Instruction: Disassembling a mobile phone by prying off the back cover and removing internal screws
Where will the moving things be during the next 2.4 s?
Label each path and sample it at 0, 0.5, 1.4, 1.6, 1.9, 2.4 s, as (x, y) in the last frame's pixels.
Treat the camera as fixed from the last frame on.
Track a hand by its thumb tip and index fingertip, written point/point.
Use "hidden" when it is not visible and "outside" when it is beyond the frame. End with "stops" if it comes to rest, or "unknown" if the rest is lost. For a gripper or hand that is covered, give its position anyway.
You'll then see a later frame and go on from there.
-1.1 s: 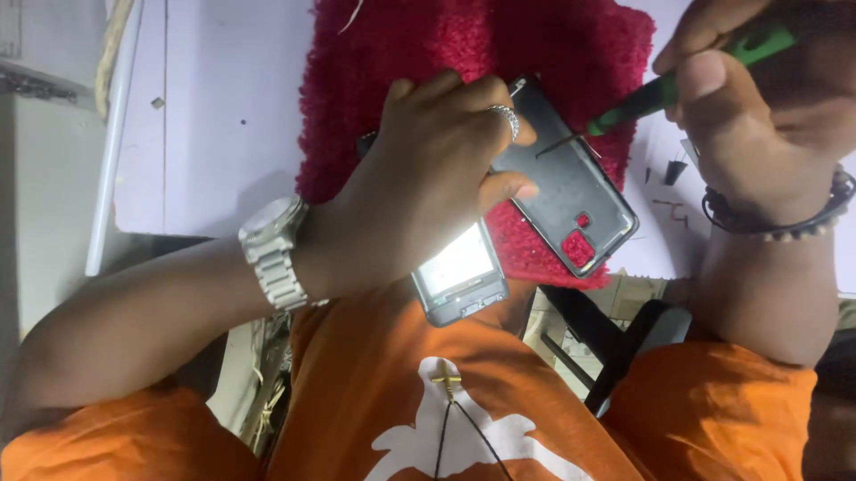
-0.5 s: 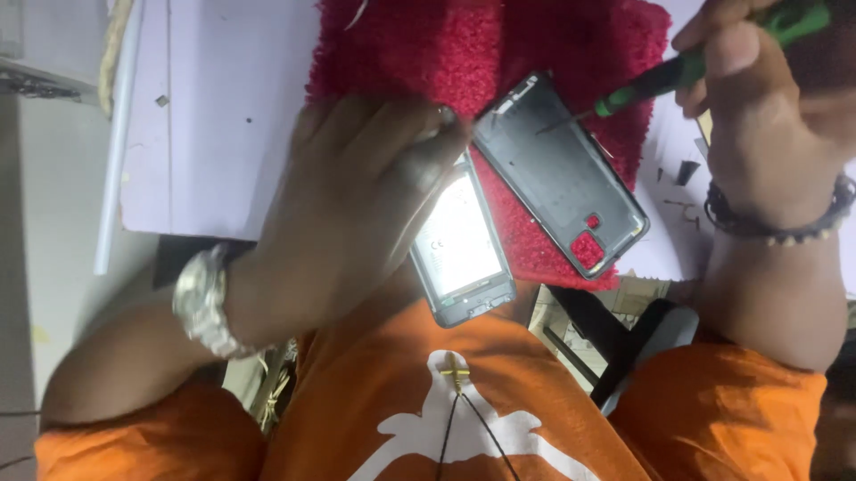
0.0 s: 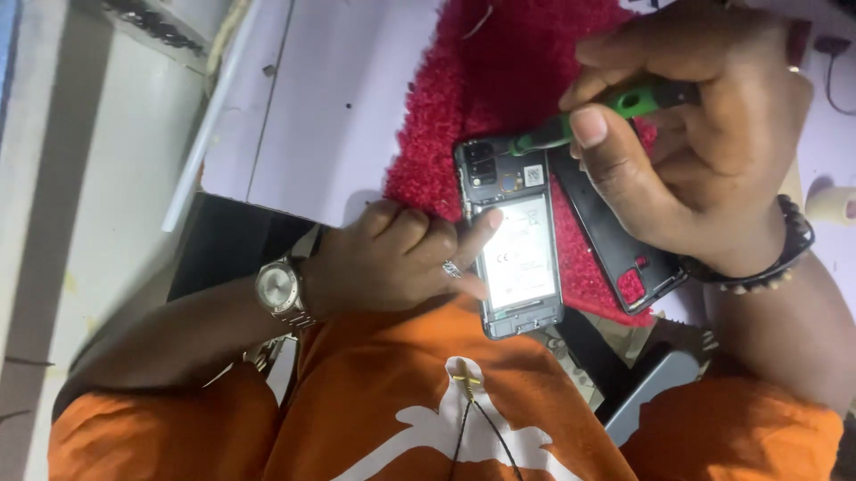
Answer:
green-handled screwdriver: (588, 118) (565, 127) (520, 159) (534, 148) (560, 122) (562, 125)
left hand: (482, 296)/(490, 216) (485, 293)/(495, 215) (486, 295)/(495, 214) (490, 292)/(495, 216) (446, 198)/(450, 132) (416, 153)/(454, 116)
right hand: (580, 108)/(597, 64) (556, 129)/(546, 92) (514, 188)/(506, 126) (541, 162)/(515, 113) (533, 158)/(532, 63) (556, 136)/(562, 65)

